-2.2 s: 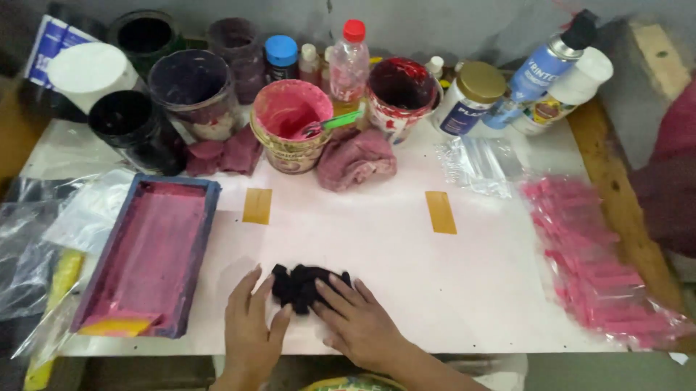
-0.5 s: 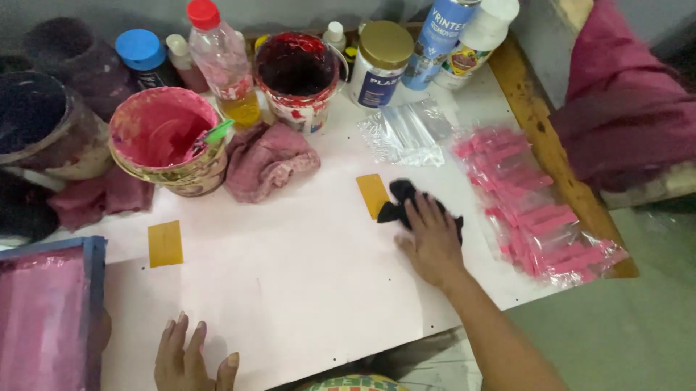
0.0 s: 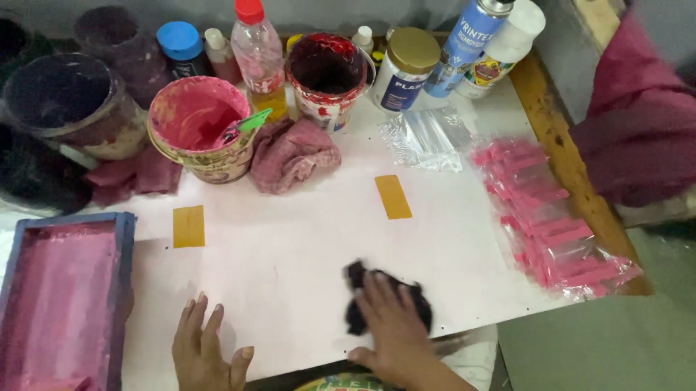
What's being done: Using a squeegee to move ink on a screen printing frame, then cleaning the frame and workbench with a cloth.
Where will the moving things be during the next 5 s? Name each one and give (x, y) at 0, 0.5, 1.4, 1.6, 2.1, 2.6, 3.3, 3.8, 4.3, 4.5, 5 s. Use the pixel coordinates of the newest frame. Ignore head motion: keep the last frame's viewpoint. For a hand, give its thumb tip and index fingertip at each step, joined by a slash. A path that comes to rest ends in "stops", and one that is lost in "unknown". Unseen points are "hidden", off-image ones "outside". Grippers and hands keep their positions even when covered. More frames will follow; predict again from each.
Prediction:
black cloth: (385, 301) (449, 288) (277, 304) (338, 243) (303, 308) (337, 267) (226, 356) (292, 336) (301, 327) (299, 307) (280, 299)
left hand: (246, 348)/(219, 310) outside/(182, 350) outside/(181, 390) outside outside/(182, 377) outside/(182, 370) outside (281, 341)/(270, 312) (270, 322)/(280, 317) (268, 306)/(274, 277) (268, 319)/(243, 290)
right hand: (347, 356)/(358, 292) (433, 324)/(427, 279) (259, 371)/(251, 304) (312, 274)/(317, 227) (284, 377)/(274, 308) (322, 305)/(312, 257) outside/(184, 380) (313, 325)/(300, 311) (314, 306)/(308, 303) (334, 301)/(328, 282) (360, 298)/(355, 283)

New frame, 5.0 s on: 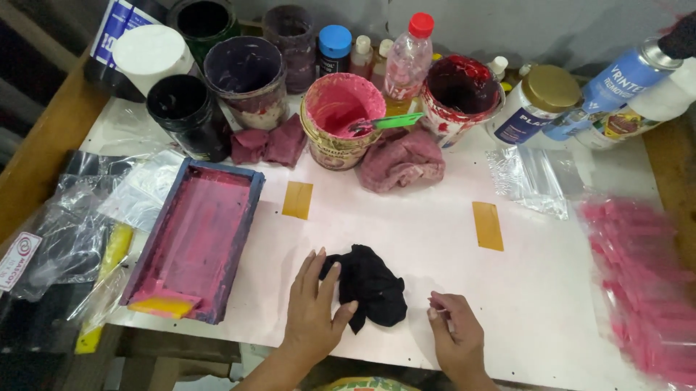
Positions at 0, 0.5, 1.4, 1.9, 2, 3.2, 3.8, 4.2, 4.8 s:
black cloth: (369, 285) (361, 282) (441, 269) (453, 180) (445, 214) (517, 239) (477, 276) (360, 252) (332, 257)
left hand: (353, 299)/(338, 265) (353, 295)/(357, 304) (329, 320)/(310, 282) (327, 319)/(303, 282) (326, 321)/(302, 282) (326, 317)/(301, 273) (330, 318)/(303, 271) (337, 316)/(309, 271) (323, 261)/(324, 250)
right hand: (434, 312)/(433, 296) (395, 310)/(393, 289) (433, 282)/(439, 249) (440, 184)/(465, 163) (435, 223)/(455, 197) (507, 238)/(525, 216) (463, 291)/(484, 258) (361, 244)/(368, 243) (344, 254)/(337, 241)

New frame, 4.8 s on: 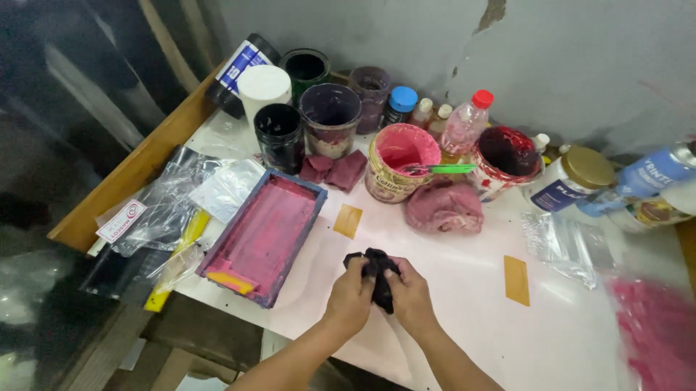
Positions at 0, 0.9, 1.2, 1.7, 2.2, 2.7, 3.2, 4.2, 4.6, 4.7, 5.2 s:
black cloth: (376, 274) (349, 194) stops
long clear plastic bag: hidden hidden hidden (578, 246) (573, 235) (587, 247) (601, 235) (628, 234) (513, 286) (498, 290) (452, 319)
long clear plastic bag: hidden hidden hidden (577, 253) (571, 245) (581, 255) (595, 243) (615, 245) (515, 294) (498, 300) (480, 325)
left hand: (369, 275)/(370, 267) (371, 224)/(347, 209) (412, 276)/(411, 255) unknown
right hand: (388, 273)/(382, 261) (564, 277)/(569, 262) (562, 266)/(567, 250) (588, 262)/(592, 257) (581, 240)/(592, 258) (623, 239)/(623, 249) (648, 223)/(645, 237) (658, 256)/(667, 244) (520, 325)/(525, 317) (514, 335)/(526, 311) (457, 313)/(459, 284)

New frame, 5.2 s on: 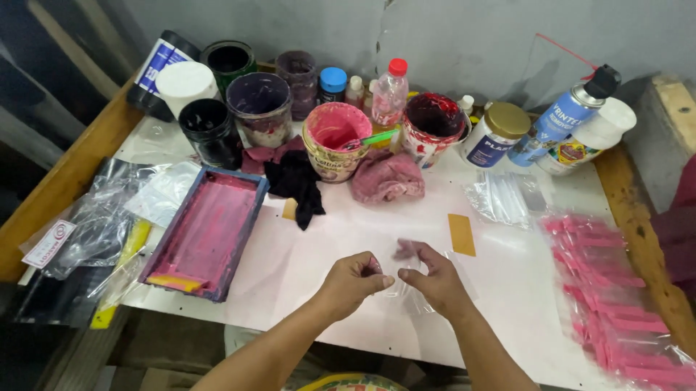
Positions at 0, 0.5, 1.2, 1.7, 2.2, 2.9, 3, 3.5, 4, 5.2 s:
long clear plastic bag: (397, 277) (366, 255) (368, 243) (362, 253) (383, 248) (384, 231) (386, 238) (384, 267) stops
long clear plastic bag: (430, 280) (443, 269) (518, 213) (522, 229) (501, 220) stops
left hand: (391, 279)/(375, 282) (356, 260)/(338, 272) (328, 242)/(329, 246) (317, 251)/(318, 254) (344, 251)/(354, 245) (371, 267)/(365, 269) (355, 271)/(352, 269) (321, 249)/(323, 252) (319, 254)/(321, 255) (309, 249)/(311, 249)
right hand: (401, 271)/(402, 244) (447, 225)/(449, 227) (549, 183)/(556, 181) (570, 187)/(570, 182) (405, 218)/(401, 192) (400, 194)/(400, 194) (434, 198)/(434, 198) (454, 277)/(457, 273) (459, 289)/(459, 285) (458, 289)/(456, 283)

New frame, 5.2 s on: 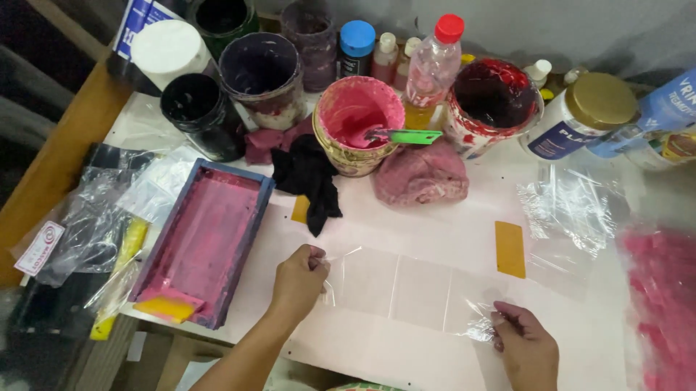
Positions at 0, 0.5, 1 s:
left hand: (321, 264)/(324, 261) (315, 264)/(312, 254) (331, 205)/(314, 171)

